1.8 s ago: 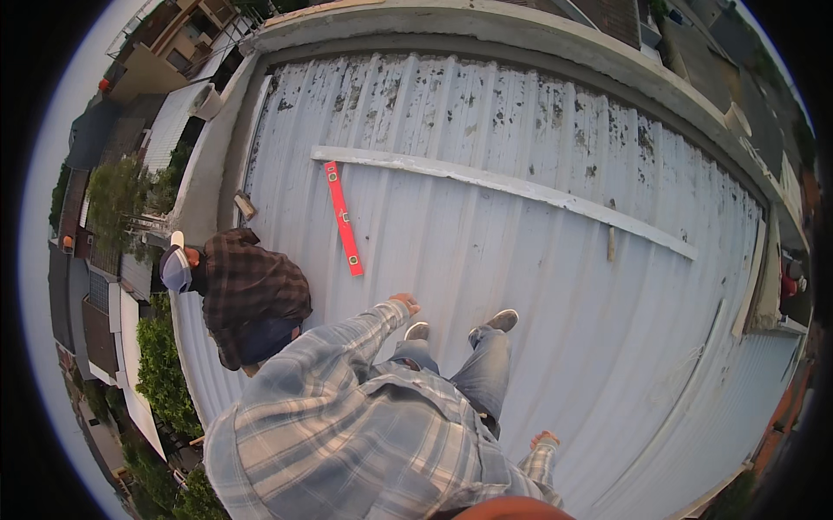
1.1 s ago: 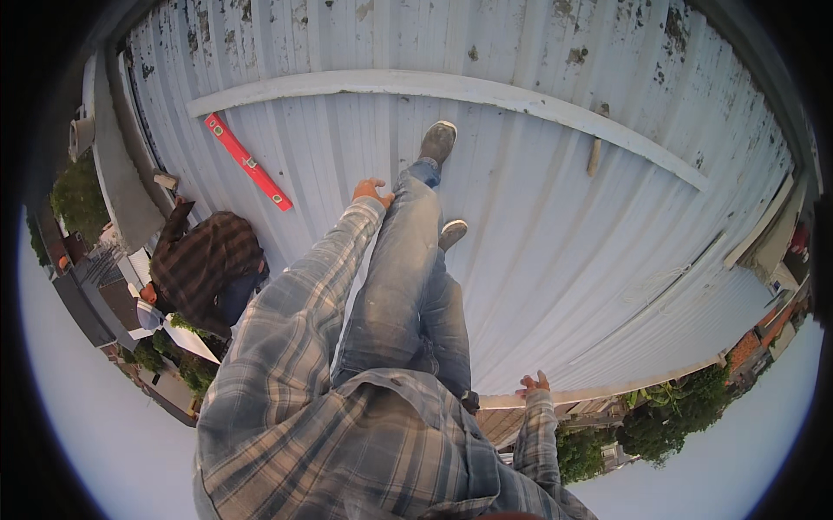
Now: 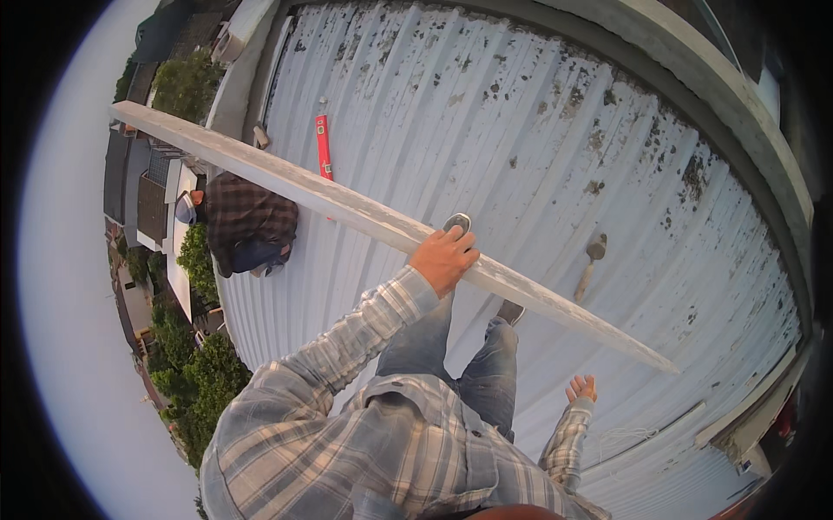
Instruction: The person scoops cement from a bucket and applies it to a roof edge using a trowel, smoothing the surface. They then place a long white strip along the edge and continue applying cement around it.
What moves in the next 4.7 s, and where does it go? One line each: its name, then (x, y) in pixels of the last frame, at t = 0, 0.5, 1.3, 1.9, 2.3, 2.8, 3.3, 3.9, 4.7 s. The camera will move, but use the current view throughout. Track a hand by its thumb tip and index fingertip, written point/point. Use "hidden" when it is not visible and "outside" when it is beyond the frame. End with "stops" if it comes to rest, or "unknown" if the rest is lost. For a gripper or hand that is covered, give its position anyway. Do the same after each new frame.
long white strip: (423, 243) (351, 391) (419, 451) (327, 411) (268, 395) (257, 397) (229, 379) (227, 364) (210, 338)
left hand: (456, 265)/(464, 260) (445, 433)/(448, 428) (378, 481)/(368, 478) (373, 493)/(365, 494) (399, 471)/(393, 472) (364, 458)/(361, 458) (324, 435)/(322, 435) (303, 429)/(303, 429) (250, 395)/(252, 395)
right hand: (584, 380)/(576, 379) (629, 370)/(615, 360) (559, 361)/(527, 364) (282, 367)/(280, 375) (210, 400)/(224, 389) (216, 398)/(231, 394) (196, 374)/(208, 373) (190, 351)/(199, 349) (178, 303)/(187, 297)

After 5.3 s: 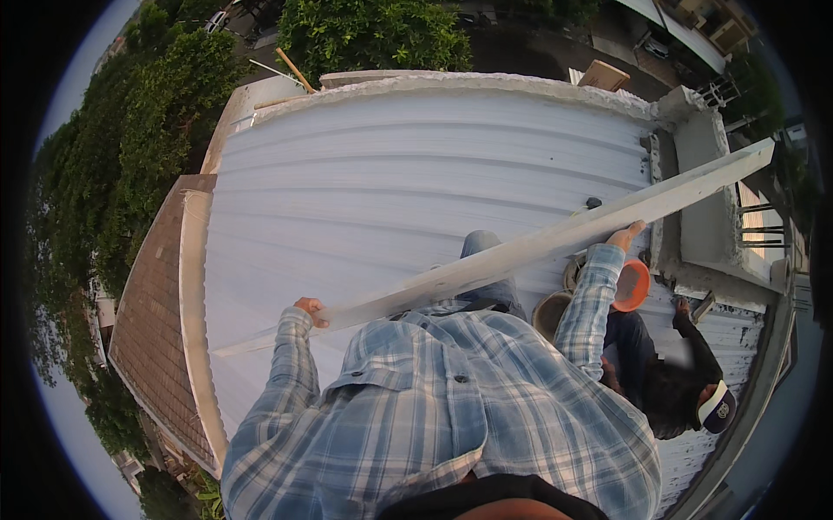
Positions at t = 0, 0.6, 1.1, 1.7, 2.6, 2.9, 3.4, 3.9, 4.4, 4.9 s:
long white strip: (488, 266) (500, 144) (542, 121) (543, 104) (508, 104) (501, 109) (534, 128) (551, 124) stops
left hand: (323, 327)/(321, 313) (345, 161)/(347, 152) (419, 108)/(422, 103) (456, 100)/(447, 100) (492, 90)/(479, 95) (482, 98)/(470, 103) (462, 112)/(454, 113) (500, 105)/(504, 96) (502, 123)/(508, 109) (505, 120)/(512, 109)
right hand: (646, 219)/(630, 208) (671, 160)/(660, 169) (663, 154)/(650, 171) (673, 129)/(665, 147) (609, 116)/(604, 127) (591, 116)/(587, 125) (567, 128)/(560, 136) (576, 127)/(568, 134) (577, 127)/(573, 135) (576, 130)/(579, 137)

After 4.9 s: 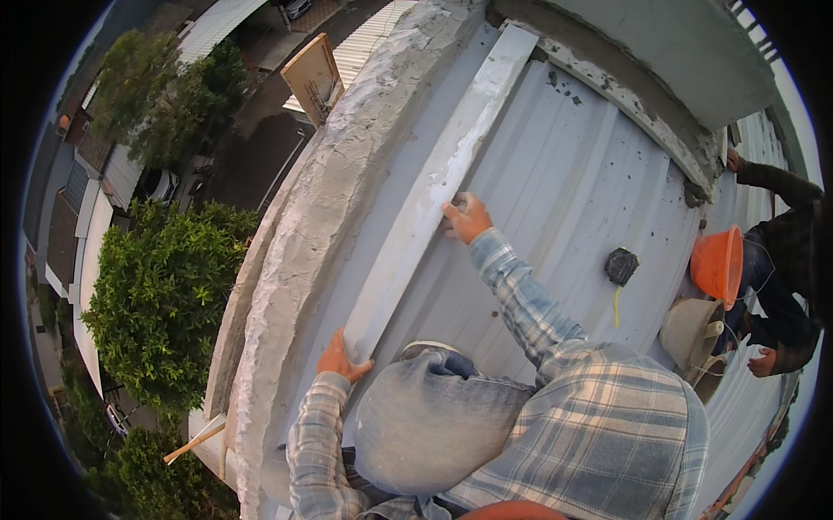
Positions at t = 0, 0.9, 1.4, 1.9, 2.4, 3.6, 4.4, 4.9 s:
long white strip: (402, 255) (404, 249) (403, 253) (405, 254) (403, 254) (405, 274) (398, 272) (390, 281)
right hand: (443, 206)/(454, 198) (442, 212)/(453, 204) (440, 218)/(448, 211) (440, 218)/(449, 213) (449, 205)/(459, 204) (394, 234)/(398, 223) (390, 235)/(397, 225) (385, 235)/(394, 224)

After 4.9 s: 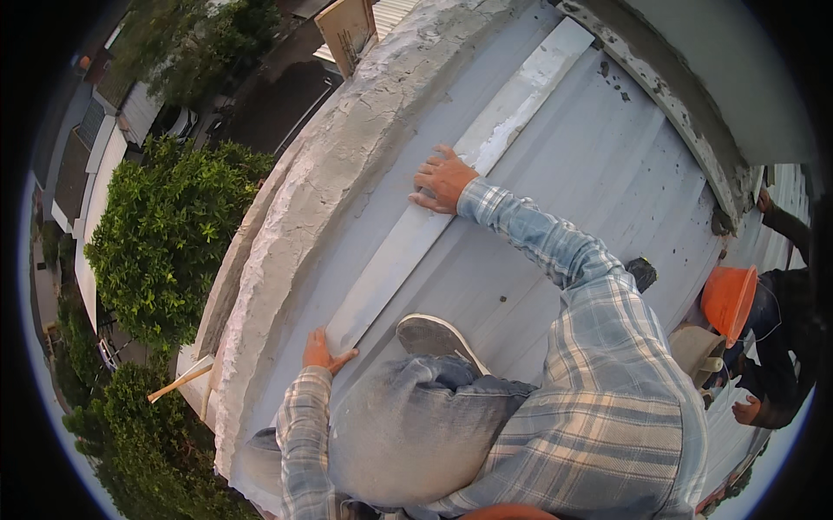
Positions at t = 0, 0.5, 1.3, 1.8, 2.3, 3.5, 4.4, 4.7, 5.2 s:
long white strip: (404, 247) (368, 301) (371, 294) (376, 294) (419, 232) (427, 213) (426, 236) (426, 236) (445, 211)
left hand: (355, 358)/(322, 332) (337, 321)/(332, 337) (336, 321)/(330, 336) (349, 332)/(329, 331) (345, 338)/(324, 334) (325, 327)/(313, 337) (320, 377)/(291, 348) (323, 318)/(300, 292) (402, 303)/(371, 255)
right hand: (410, 199)/(421, 188) (438, 174)/(447, 162) (443, 169)/(454, 158) (442, 177)/(451, 167) (423, 196)/(437, 185) (494, 171)/(504, 153) (466, 339)/(454, 323) (463, 339)/(454, 323) (459, 339)/(456, 328)

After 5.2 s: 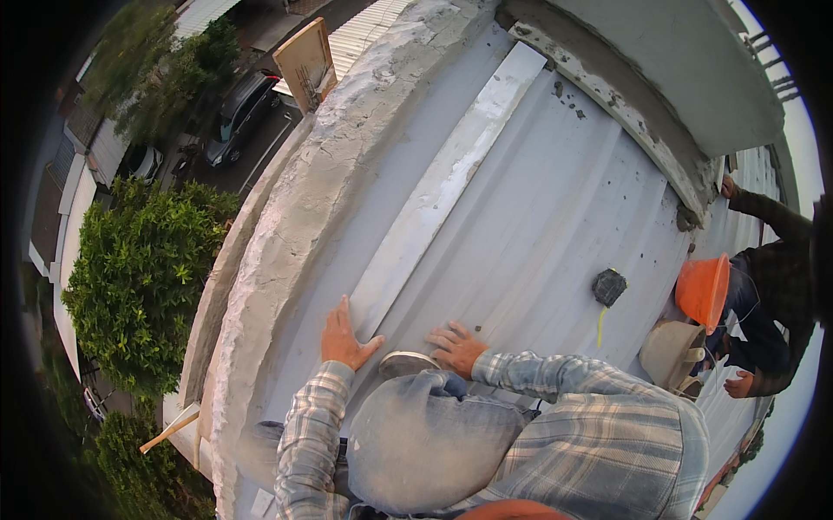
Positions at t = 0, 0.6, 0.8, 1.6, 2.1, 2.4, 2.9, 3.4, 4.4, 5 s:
long white strip: (406, 244) (391, 241) (391, 235) (396, 231) (397, 247) (398, 250) (398, 251) (397, 251) (395, 245) (678, 261)
left hand: (378, 341)/(342, 300) (359, 335)/(327, 300) (360, 330)/(330, 294) (366, 329)/(336, 293) (370, 332)/(342, 295) (370, 332)/(344, 295) (369, 332)/(344, 295) (370, 332)/(345, 295) (368, 327)/(342, 291) (361, 383)/(330, 362)

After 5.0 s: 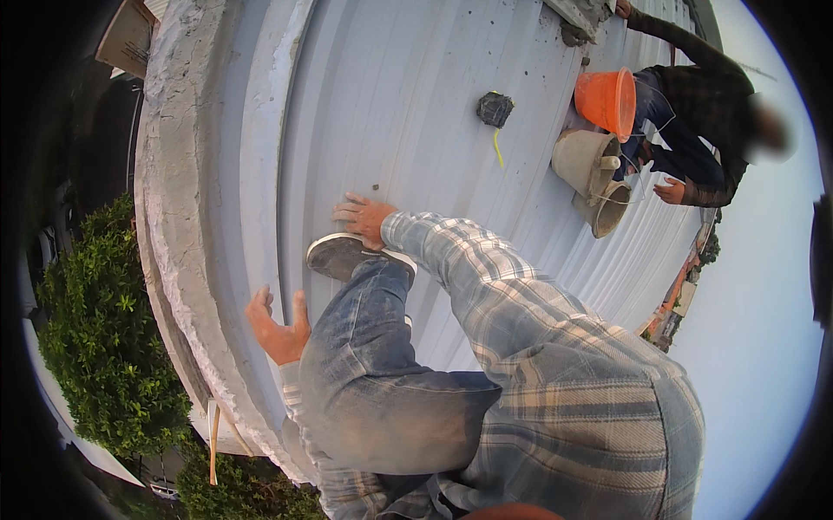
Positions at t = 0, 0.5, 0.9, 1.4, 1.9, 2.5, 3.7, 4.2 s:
wooden-handled trowel: (607, 162) (607, 162) (607, 162) (610, 177) (596, 180) (608, 169) (595, 183) (623, 196)
left hand: (298, 293)/(266, 292) (404, 431)/(386, 423) (432, 427)/(405, 420) (581, 231)/(558, 225) (595, 168)/(582, 148) (593, 170)/(579, 153) (526, 350)/(496, 347) (421, 395)/(384, 388)
right hand: (362, 239)/(349, 228) (474, 337)/(462, 332) (613, 188)/(597, 187) (610, 176)/(604, 184) (587, 200)/(590, 191) (602, 177)/(595, 175) (588, 203)/(587, 199) (608, 221)/(609, 219)

